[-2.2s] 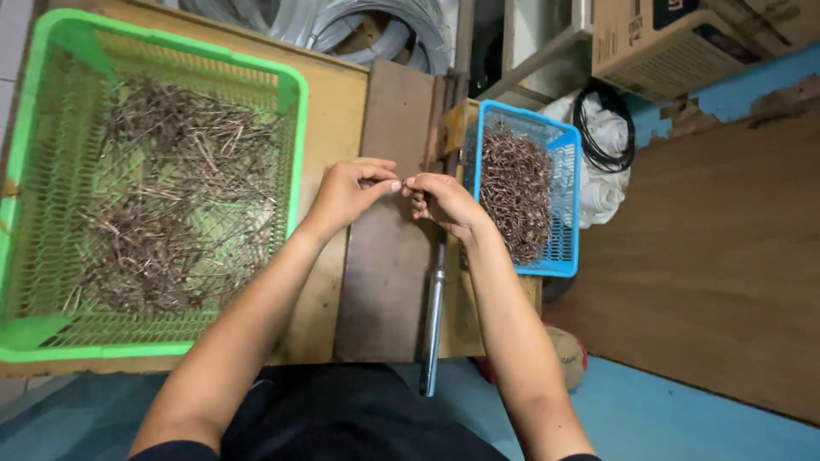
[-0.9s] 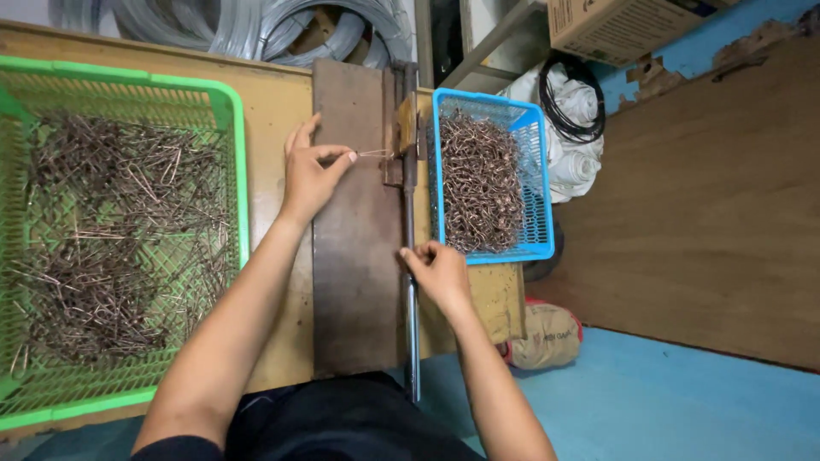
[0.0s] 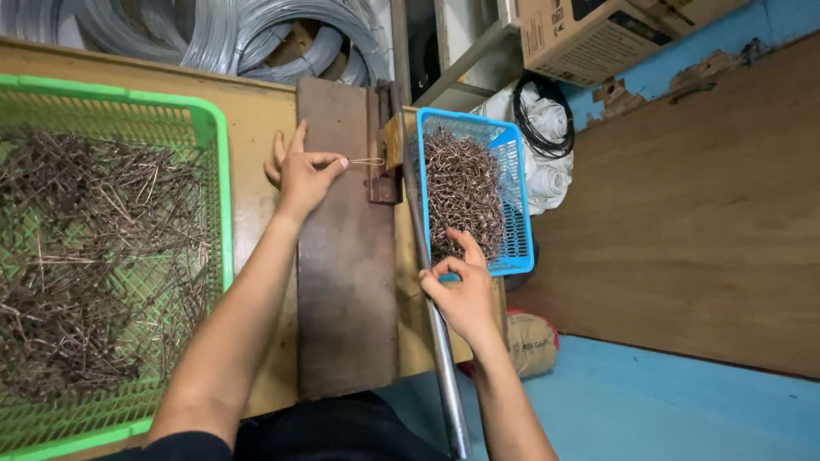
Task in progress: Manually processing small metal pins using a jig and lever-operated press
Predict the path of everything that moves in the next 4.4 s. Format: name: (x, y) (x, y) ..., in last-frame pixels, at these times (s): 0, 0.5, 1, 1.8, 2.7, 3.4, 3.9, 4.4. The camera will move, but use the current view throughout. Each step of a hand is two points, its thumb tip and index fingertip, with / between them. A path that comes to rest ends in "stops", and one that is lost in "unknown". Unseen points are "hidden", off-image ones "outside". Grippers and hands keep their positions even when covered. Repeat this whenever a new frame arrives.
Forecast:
long steel press lever: (424, 256) (417, 252) (414, 256) (402, 261) (402, 254) (401, 251) (398, 257) (427, 257)
U-shaped copper wire pin: (365, 161) (377, 162) (389, 169) (396, 167) (398, 167) (397, 167) (392, 170) (390, 179)
left hand: (345, 164)/(344, 157) (362, 162)/(363, 155) (379, 170)/(379, 165) (380, 168)/(381, 165) (386, 170)/(388, 164) (387, 169)/(388, 165) (384, 171)/(384, 166) (381, 180)/(381, 175)
right hand: (422, 277)/(433, 281) (417, 279)/(426, 281) (414, 280)/(422, 282) (401, 277)/(402, 286) (402, 257)/(389, 306) (400, 258)/(386, 307) (397, 271)/(392, 287) (423, 267)/(431, 279)

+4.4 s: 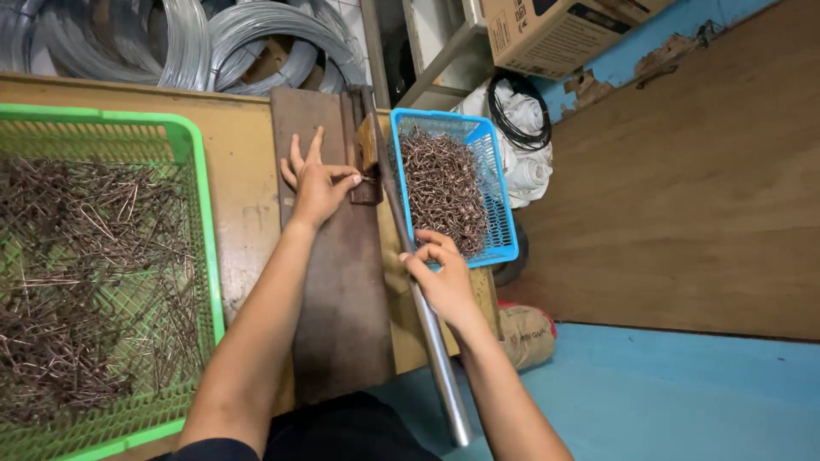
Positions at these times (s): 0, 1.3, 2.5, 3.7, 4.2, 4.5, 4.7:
long steel press lever: (407, 248) (382, 267) stops
U-shaped copper wire pin: (368, 178) (450, 228) hidden hidden hidden hidden hidden
left hand: (359, 180)/(359, 175) (441, 231)/(441, 223) (275, 260)/(278, 248) (90, 330)/(81, 330) (73, 325)/(66, 317) (75, 325)/(65, 316) (63, 324)/(45, 314)
right hand: (404, 258)/(413, 270) (464, 230)/(467, 227) (339, 206)/(338, 198) (114, 334)/(116, 328) (104, 303)/(113, 293) (104, 293)/(110, 288) (140, 295)/(144, 292)

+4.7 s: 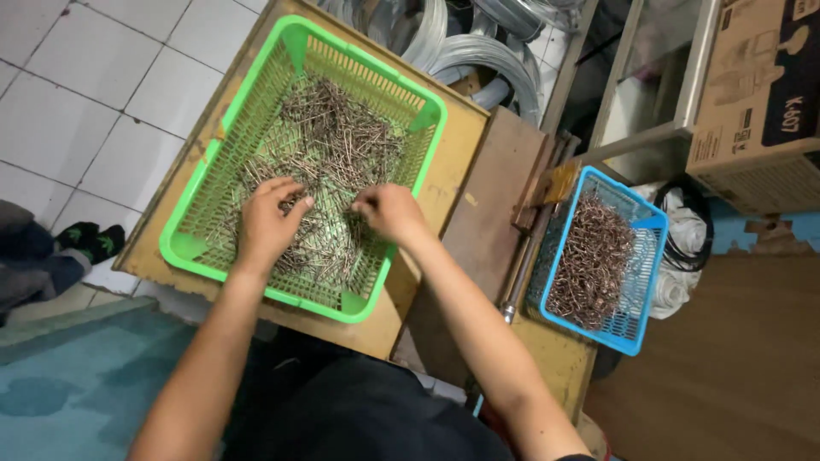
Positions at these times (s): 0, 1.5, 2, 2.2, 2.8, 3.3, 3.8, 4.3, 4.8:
long steel press lever: (515, 287) (516, 279) (545, 281) (564, 280) (549, 282) (536, 283) (527, 287) (535, 278) (530, 274)
U-shaped copper wire pin: (348, 209) (535, 196) (531, 186) (534, 187) (542, 195) (553, 206) stops
left hand: (309, 202)/(301, 189) (519, 192)/(521, 184) (514, 182)/(515, 176) (517, 182)/(517, 177) (529, 192)/(534, 188) (537, 202)/(541, 198) stops
right hand: (354, 209)/(355, 209) (509, 284)/(522, 297) (540, 288)/(549, 307) (563, 287)/(571, 305) (545, 292)/(552, 306) (532, 291)/(539, 305) (534, 288)/(511, 299) (547, 273)/(518, 310) (536, 275)/(505, 309)

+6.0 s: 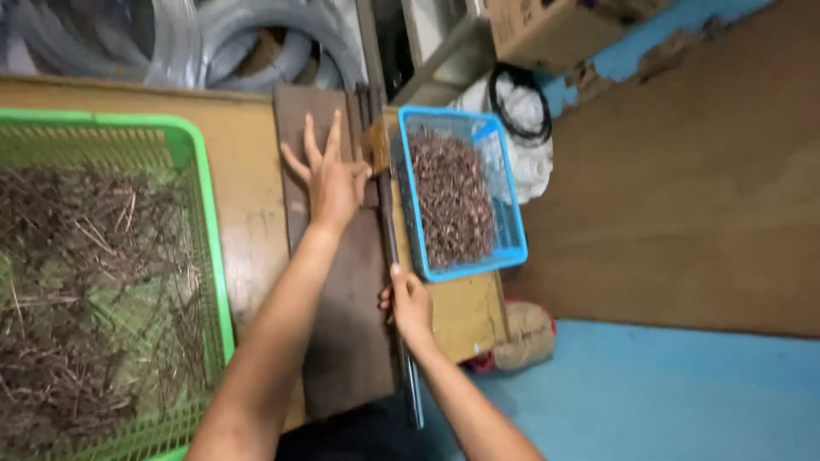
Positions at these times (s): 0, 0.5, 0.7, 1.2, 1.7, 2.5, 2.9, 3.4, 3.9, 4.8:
long steel press lever: (393, 259) (421, 259) (434, 249) (424, 261) (394, 267) stops
U-shaped copper wire pin: (378, 172) (375, 177) (375, 173) (375, 195) (336, 183) (505, 234) hidden hidden hidden hidden
left hand: (368, 175)/(371, 172) (367, 180)/(367, 174) (367, 177)/(368, 171) (365, 199)/(362, 192) (326, 195)/(321, 189) (499, 236)/(497, 231) (506, 229)/(508, 223) (353, 267)/(359, 260) (103, 366)/(78, 351) (115, 357)/(97, 343)
right hand: (393, 268)/(387, 289) (419, 269)/(425, 281) (435, 258)/(437, 265) (423, 273)/(423, 278) (394, 290)/(401, 288) (511, 236)/(515, 237) (530, 233)/(531, 231) (413, 219)/(412, 213) (158, 341)/(153, 322) (121, 333)/(127, 320)

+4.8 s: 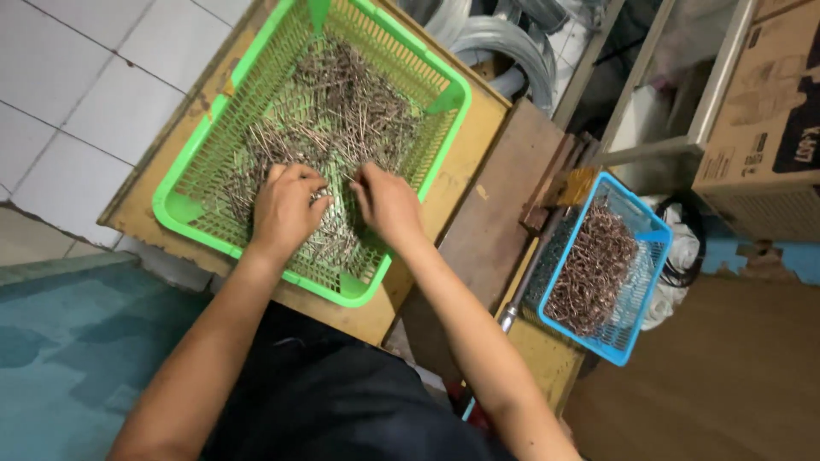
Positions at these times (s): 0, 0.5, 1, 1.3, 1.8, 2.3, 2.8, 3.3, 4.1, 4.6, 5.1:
long steel press lever: (521, 288) (521, 288) (521, 288) (521, 288) (520, 288) (531, 284) (566, 289) (557, 289) (532, 290) (541, 285) (540, 278)
U-shaped copper wire pin: hidden (410, 190) (504, 219) (531, 230) (543, 209) (546, 189) (549, 195) (554, 201) (570, 211) (574, 212) (577, 207)
left hand: (329, 203)/(326, 187) (398, 191)/(402, 178) (495, 219)/(497, 214) (519, 228)/(520, 219) (522, 201)/(525, 196) (532, 181)/(534, 175) (533, 188)/(537, 184) (544, 197)/(547, 195) (555, 205)/(557, 202) (559, 206)/(562, 202) (569, 201)/(570, 204)
right hand: (353, 190)/(358, 185) (423, 189)/(417, 183) (516, 218)/(510, 219) (546, 235)/(542, 228) (531, 295)/(537, 294) (529, 301)/(536, 314) (570, 304)/(575, 314) (556, 307)/(562, 314) (529, 300)/(535, 311) (559, 282)/(522, 314) (552, 282)/(516, 311)

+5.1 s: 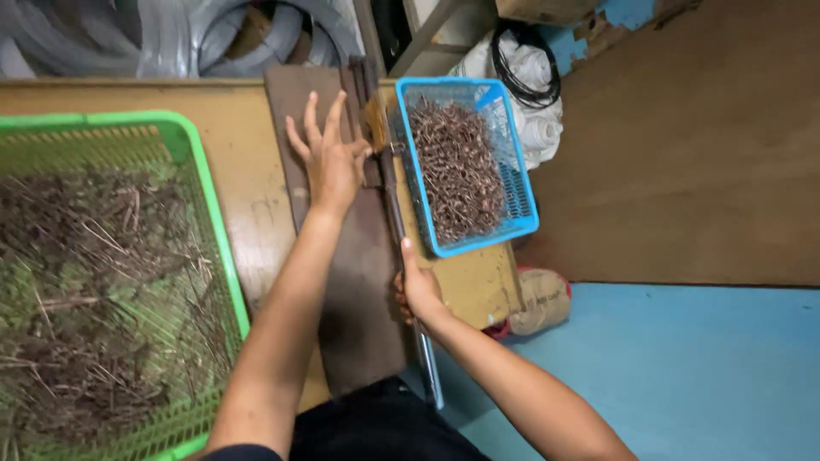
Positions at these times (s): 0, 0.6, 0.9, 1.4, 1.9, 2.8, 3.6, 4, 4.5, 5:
long steel press lever: (402, 238) (400, 237) (401, 240) (403, 244) (432, 228) (402, 251) stops
U-shaped copper wire pin: (382, 150) (380, 151) (379, 152) (378, 151) (375, 154) (359, 180) (494, 222) hidden hidden hidden
left hand: (371, 150)/(373, 152) (366, 152)/(372, 152) (369, 150)/(373, 152) (368, 151)/(371, 152) (368, 155)/(368, 149) (344, 194)/(343, 190) (487, 224)/(486, 219) (517, 212)/(518, 201) (427, 240)/(433, 232) (158, 323)/(142, 312)
right hand: (411, 239)/(402, 287) (407, 237)/(406, 283) (408, 239)/(403, 287) (404, 264)/(414, 274) (434, 243)/(435, 247) (402, 269)/(407, 269) (503, 226)/(504, 223) (530, 204)/(535, 209) (494, 198)/(496, 193) (195, 290)/(195, 280)

